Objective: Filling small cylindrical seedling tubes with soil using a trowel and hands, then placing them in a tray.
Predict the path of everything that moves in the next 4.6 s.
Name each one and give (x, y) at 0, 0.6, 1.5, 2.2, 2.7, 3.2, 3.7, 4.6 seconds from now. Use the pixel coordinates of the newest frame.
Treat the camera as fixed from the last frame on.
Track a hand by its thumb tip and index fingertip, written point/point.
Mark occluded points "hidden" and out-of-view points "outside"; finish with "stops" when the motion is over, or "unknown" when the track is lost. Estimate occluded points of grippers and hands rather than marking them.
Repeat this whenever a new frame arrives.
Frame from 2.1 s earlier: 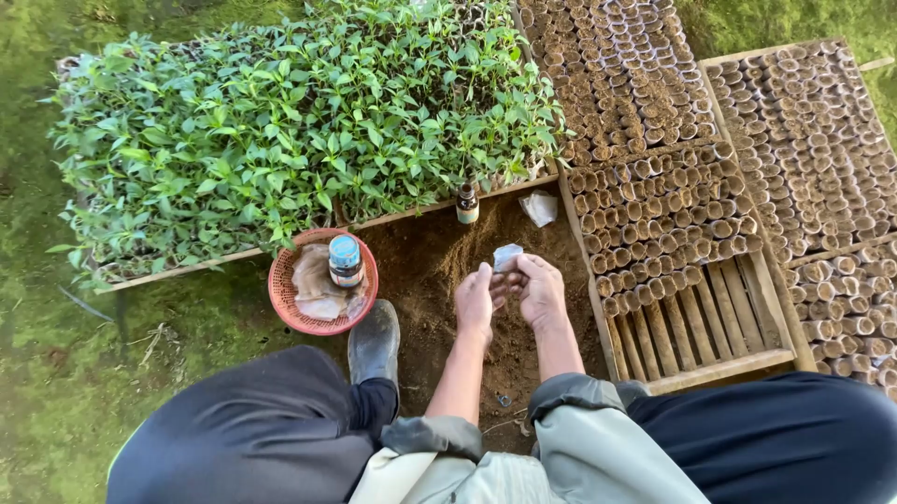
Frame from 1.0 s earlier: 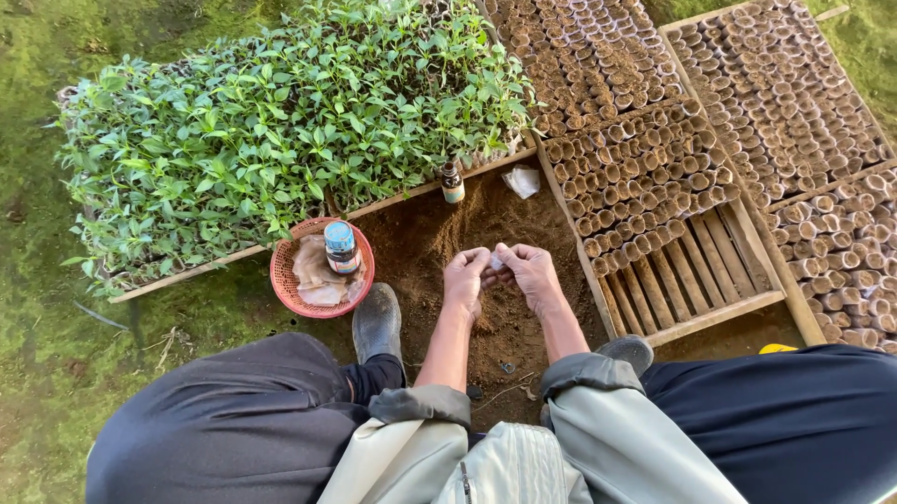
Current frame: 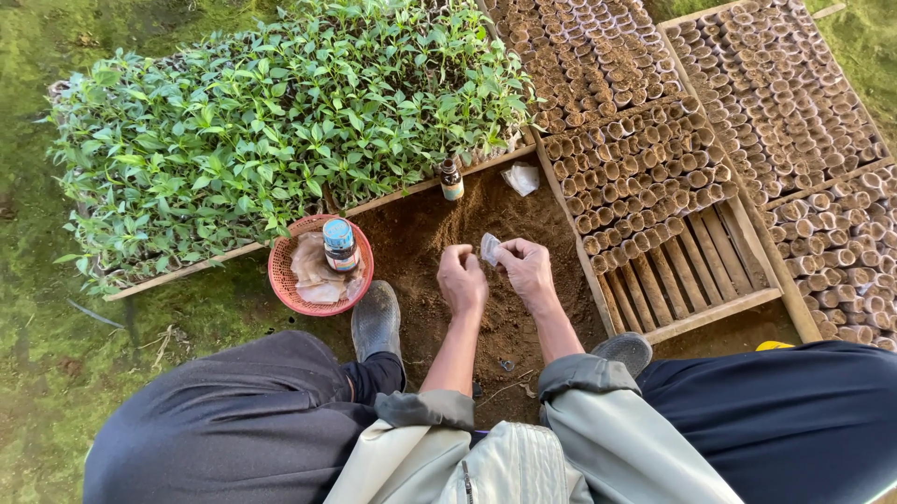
small translucent plastic seedling tube: (489, 248) (480, 243) (478, 253) (446, 246) (451, 247) (472, 249) (489, 252) (483, 265)
left hand: (470, 260)/(471, 248) (475, 258)/(478, 251) (469, 260)/(471, 258) (437, 253)/(437, 250) (440, 255)/(442, 251) (461, 257)/(464, 254) (475, 254)/(477, 256) (469, 252)/(474, 253)
right hand: (493, 251)/(494, 253) (479, 252)/(480, 251) (483, 259)/(484, 261) (442, 250)/(440, 220) (474, 293)/(464, 281) (472, 259)/(478, 260) (487, 255)/(493, 249) (492, 268)/(497, 262)

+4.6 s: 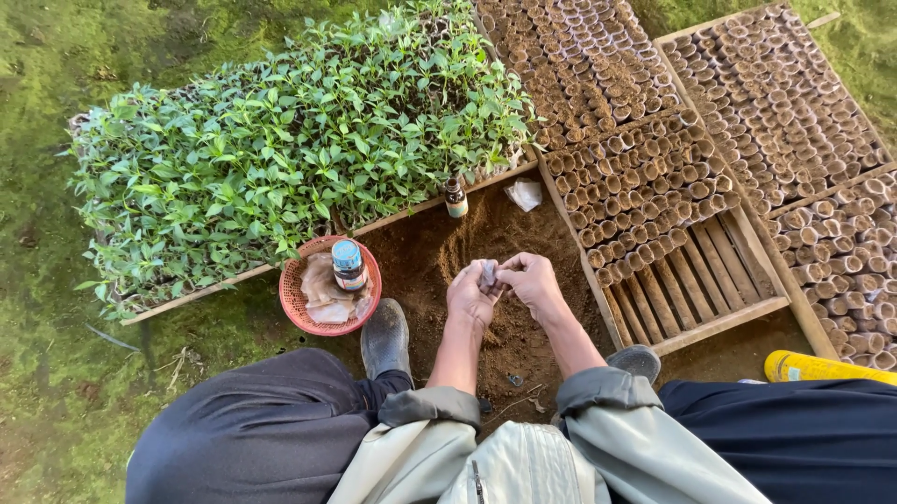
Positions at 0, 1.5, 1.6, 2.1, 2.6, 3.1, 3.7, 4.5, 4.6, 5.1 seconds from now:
small translucent plastic seedling tube: (488, 274) (479, 269) (480, 268) (481, 268) (483, 268) (485, 269) (484, 269) (478, 262) (473, 262) (444, 245)
left hand: (473, 261)/(478, 262) (466, 257)/(470, 261) (465, 257)/(471, 261) (467, 260)/(475, 261) (468, 263)/(474, 265) (468, 261)/(471, 265) (478, 261)/(479, 263) (472, 256)/(479, 251) (469, 254)/(472, 250) (430, 239)/(435, 233)
right hand: (497, 277)/(501, 271) (491, 287)/(485, 282) (494, 281)/(490, 275) (502, 260)/(492, 252) (506, 263)/(486, 255) (491, 276)/(496, 277) (480, 274)/(480, 274) (479, 272)/(476, 270) (476, 266)/(476, 257) (456, 254)/(460, 233)

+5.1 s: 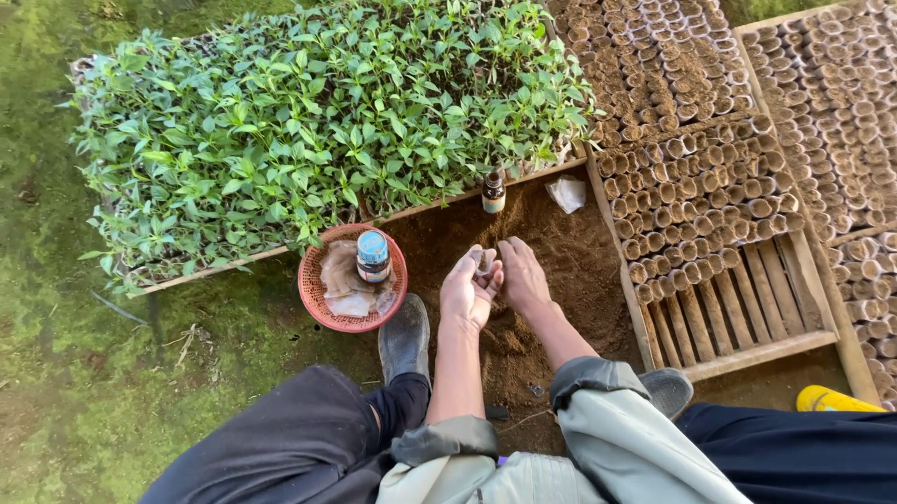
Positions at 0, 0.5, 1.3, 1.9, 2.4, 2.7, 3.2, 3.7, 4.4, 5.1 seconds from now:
small translucent plastic seedling tube: (485, 262) (493, 258) (503, 271) (520, 271) (523, 274) (522, 273) (519, 276) (497, 270) (475, 255) (490, 260)
left hand: (471, 255)/(476, 247) (475, 256)/(480, 239) (491, 263)/(498, 247) (496, 264)/(510, 255) (500, 266)/(513, 257) (500, 265)/(511, 257) (506, 266)/(510, 260) (483, 263)/(492, 256) (459, 250)/(470, 240) (478, 249)/(484, 244)
right hand: (495, 270)/(501, 246) (490, 309)/(480, 279) (534, 295)/(536, 284) (550, 267)/(543, 264) (543, 269)/(534, 264) (542, 268)/(533, 262) (534, 287)/(525, 272) (517, 269)/(517, 260) (479, 285)/(475, 256) (511, 309)/(511, 299)

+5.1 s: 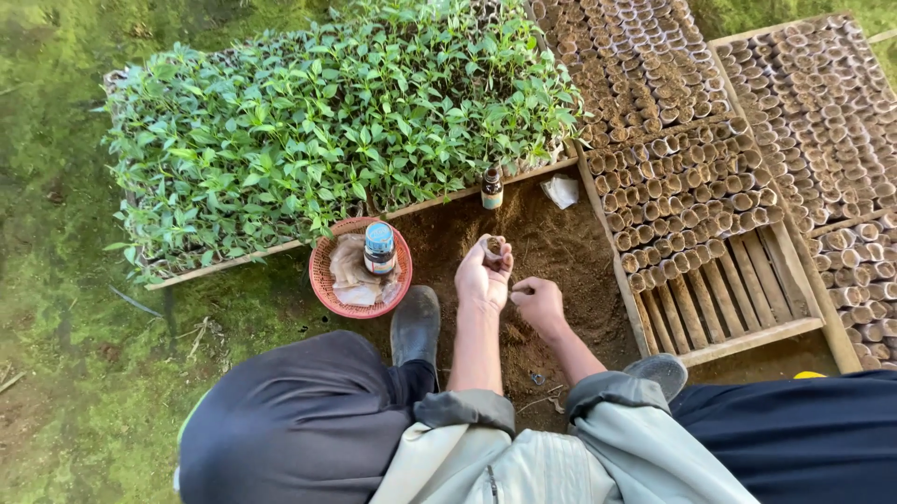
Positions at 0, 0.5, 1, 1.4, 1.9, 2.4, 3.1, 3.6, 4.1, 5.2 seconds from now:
small translucent plastic seedling tube: (493, 249) (518, 254) (504, 253) (505, 257) (505, 255) (505, 250) (499, 249) (502, 249) (501, 248) (518, 251)
left hand: (483, 239)/(487, 235) (505, 246)/(510, 242) (492, 244)/(497, 238) (490, 248)/(496, 240) (490, 247)/(498, 237) (488, 244)/(496, 234) (477, 243)/(493, 237) (481, 244)/(498, 237) (481, 245)/(499, 236) (501, 240)/(509, 235)
right hand: (515, 298)/(515, 289) (532, 281)/(532, 279) (525, 284)/(522, 287) (535, 286)/(531, 293) (541, 244)/(530, 245) (528, 232)/(518, 232) (515, 249)/(507, 242) (513, 247)/(511, 238) (512, 304)/(521, 291) (529, 245)/(521, 238)

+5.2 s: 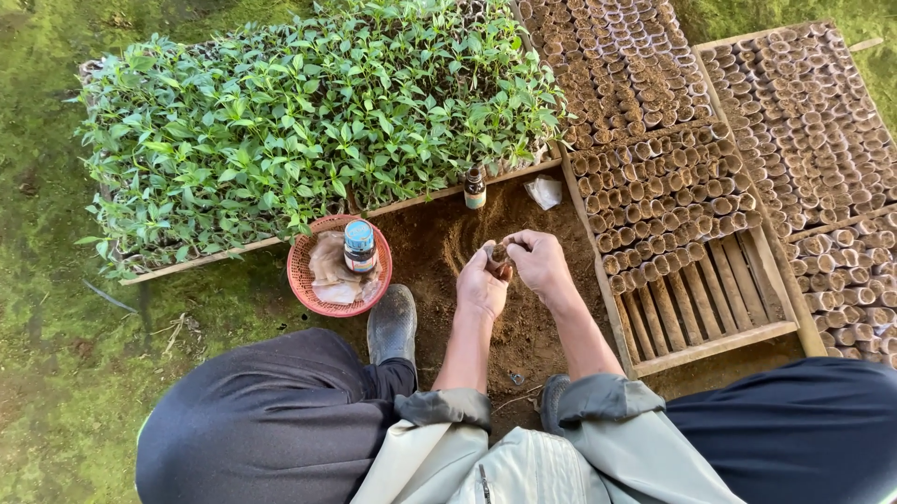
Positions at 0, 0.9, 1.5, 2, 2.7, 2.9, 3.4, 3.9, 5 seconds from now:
small translucent plastic seedling tube: (498, 256) (486, 249) (489, 245) (494, 247) (496, 242) (495, 246) (497, 248) (589, 246) (738, 242)
left hand: (482, 244)/(490, 239) (468, 245)/(485, 238) (468, 239)/(490, 232) (474, 241)/(489, 233) (479, 234)/(496, 228) (478, 240)/(491, 233) (489, 243)/(500, 244) (532, 255)/(509, 242) (544, 304)/(520, 256)
right hand: (507, 251)/(500, 244) (509, 262)/(518, 258) (508, 307)/(504, 305) (499, 244)/(503, 233) (502, 240)/(515, 236) (499, 249)/(516, 241) (498, 250)/(501, 241) (593, 247)/(594, 240) (741, 243)/(737, 240)

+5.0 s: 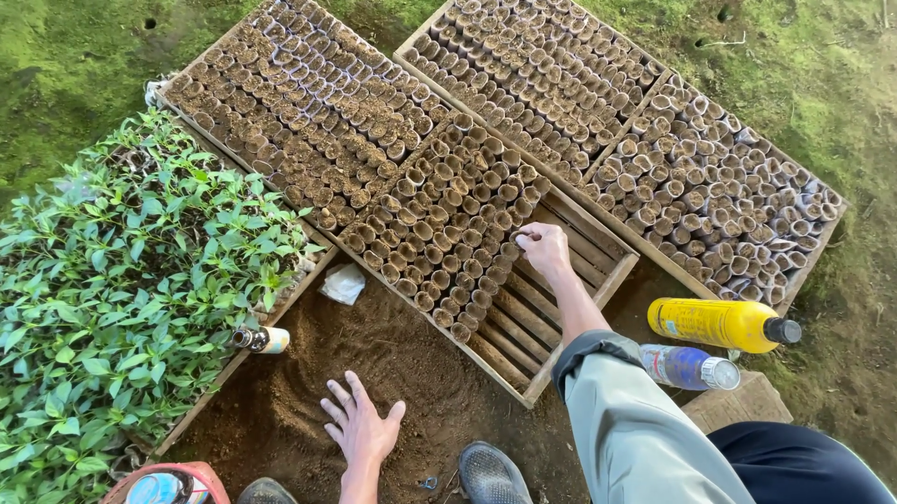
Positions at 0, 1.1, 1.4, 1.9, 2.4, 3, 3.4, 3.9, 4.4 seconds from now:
small translucent plastic seedling tube: hidden hidden hidden hidden (328, 334) (334, 393) (327, 389) (331, 386) (338, 392)
flat translucent plastic sleeve: hidden hidden hidden hidden hidden hidden (310, 380) (332, 283) (315, 301)
left hand: (398, 407)/(348, 376) (381, 403)/(345, 383) (372, 409)/(352, 395) (346, 416)/(336, 400) (333, 418)/(341, 413) (335, 405)/(331, 400) (328, 403)/(313, 396) (331, 398)/(315, 393) (345, 396)/(326, 391)
right hand: (521, 239)/(518, 237) (406, 274)/(403, 275) (350, 297)/(353, 283) (342, 291)/(341, 287) (336, 333)/(332, 336) (343, 368)/(345, 383) (340, 368)/(340, 381) (361, 280)/(365, 290) (334, 398)/(342, 377)

